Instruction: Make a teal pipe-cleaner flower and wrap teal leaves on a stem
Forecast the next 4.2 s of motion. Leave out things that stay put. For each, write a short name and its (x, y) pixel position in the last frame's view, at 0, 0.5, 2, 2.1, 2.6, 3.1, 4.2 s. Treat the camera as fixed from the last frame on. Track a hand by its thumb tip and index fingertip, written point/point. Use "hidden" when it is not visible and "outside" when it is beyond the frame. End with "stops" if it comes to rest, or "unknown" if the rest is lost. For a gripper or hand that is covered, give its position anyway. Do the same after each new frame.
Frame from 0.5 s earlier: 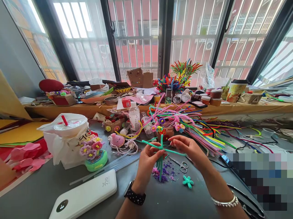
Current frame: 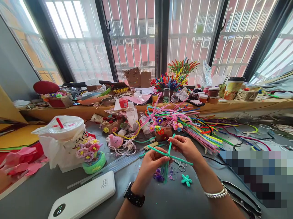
teal pipe-cleaner piece with attached strands: (168, 156) (166, 154) (154, 145) (156, 147) (164, 154) (164, 153) (161, 152)
short teal pipe cleaner: (169, 152) (167, 152) (152, 141) (155, 143) (164, 149) (165, 153) hidden
left hand: (170, 158)/(166, 155) (169, 157)/(164, 150) (156, 146)/(149, 142) (159, 148)/(152, 142) (167, 156)/(161, 144) (167, 156)/(161, 143) (161, 150)/(160, 150)
right hand: (170, 139)/(171, 144) (168, 139)/(167, 142) (169, 145)/(168, 150) (174, 141)/(172, 140) (168, 145)/(162, 137) (166, 148)/(160, 144) (168, 150)/(160, 147)

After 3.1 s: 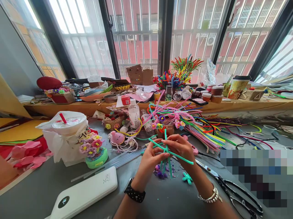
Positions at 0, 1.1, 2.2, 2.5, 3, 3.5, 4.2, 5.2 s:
teal pipe-cleaner piece with attached strands: (166, 151) (163, 149) (164, 150) (162, 148) (158, 145) (158, 145) (162, 148) (159, 145)
left hand: (169, 153)/(163, 141) (163, 147)/(163, 148) (165, 152)/(163, 147) (162, 148)/(160, 146) (157, 144)/(155, 144) (157, 144)/(154, 145) (163, 147)/(161, 146) (159, 145)/(157, 143)
right hand: (168, 146)/(162, 142) (170, 147)/(162, 145) (166, 147)/(165, 147) (164, 150)/(161, 149) (160, 151)/(160, 154) (159, 153)/(159, 154) (165, 148)/(162, 146) (161, 150)/(160, 147)

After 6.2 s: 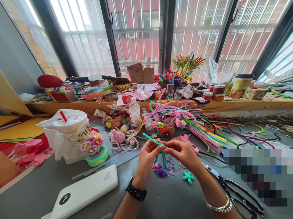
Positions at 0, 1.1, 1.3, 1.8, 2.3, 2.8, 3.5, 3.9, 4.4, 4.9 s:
teal pipe-cleaner piece with attached strands: (163, 147) (164, 142) (164, 142) (165, 142) (169, 138) (169, 138) (170, 139) (171, 139) (164, 148) (164, 148)
left hand: (163, 145)/(160, 143) (165, 147)/(166, 144) (164, 146)/(166, 144) (165, 146)/(168, 143) (168, 150)/(168, 150) (164, 147)/(164, 147) (166, 149)/(164, 148) (163, 148)/(161, 141) (165, 149)/(165, 144) (165, 150)/(165, 147)
right hand: (165, 150)/(163, 147) (169, 144)/(166, 146) (169, 144)/(166, 144) (171, 143)/(166, 141) (176, 140)/(171, 137) (172, 140)/(169, 142) (173, 139)/(168, 140) (173, 138)/(168, 140) (165, 147)/(161, 151) (167, 146)/(165, 153)

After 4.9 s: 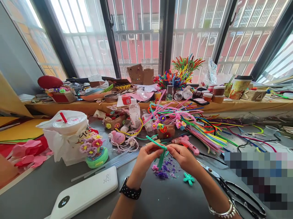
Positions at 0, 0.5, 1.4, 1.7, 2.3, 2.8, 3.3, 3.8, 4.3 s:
teal pipe-cleaner piece with attached strands: (164, 150) (162, 151) (155, 145) (157, 145) (159, 147) (159, 147) (157, 147) stops
left hand: (165, 151)/(165, 148) (166, 151)/(165, 149) (155, 144)/(155, 142) (157, 145)/(156, 143) (160, 149)/(160, 144) (161, 149)/(160, 145) (160, 147)/(159, 144) (162, 149)/(164, 143) (161, 150)/(162, 141)
right hand: (167, 147)/(165, 155) (166, 148)/(166, 155) (158, 153)/(156, 158) (158, 155)/(156, 157) (162, 158)/(158, 158) (162, 156)/(161, 162) (164, 155)/(162, 154) (165, 153)/(164, 157) (165, 152)/(163, 154)

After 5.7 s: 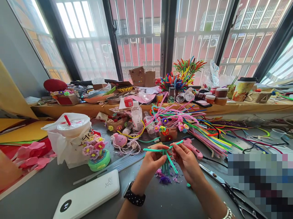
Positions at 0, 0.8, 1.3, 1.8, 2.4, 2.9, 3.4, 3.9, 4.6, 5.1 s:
left hand: (170, 157)/(169, 150) (165, 149)/(163, 149) (166, 150)/(165, 149) (167, 152)/(169, 143) (169, 153)/(170, 143) (169, 155)/(172, 152) (172, 158)/(173, 155) (169, 154)/(168, 155) (168, 153)/(167, 147) (167, 153)/(163, 150)
right hand: (174, 145)/(172, 146) (173, 146)/(170, 149) (171, 157)/(166, 157) (171, 156)/(166, 156) (171, 157)/(165, 157) (170, 146)/(169, 148) (167, 142)/(170, 147) (171, 146)/(170, 139) (175, 151)/(164, 145) (173, 151)/(163, 144)

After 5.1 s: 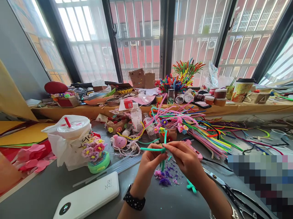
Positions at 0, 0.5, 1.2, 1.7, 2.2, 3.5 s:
left hand: (166, 154)/(163, 151) (166, 155)/(164, 155) (167, 155)/(167, 152) (169, 156)/(168, 155) (167, 156)/(164, 154) (158, 148)/(159, 148)
right hand: (173, 152)/(162, 146) (170, 152)/(162, 150) (170, 152)/(165, 153) (170, 155)/(170, 162) (170, 154)/(168, 158) (166, 159)/(160, 155)

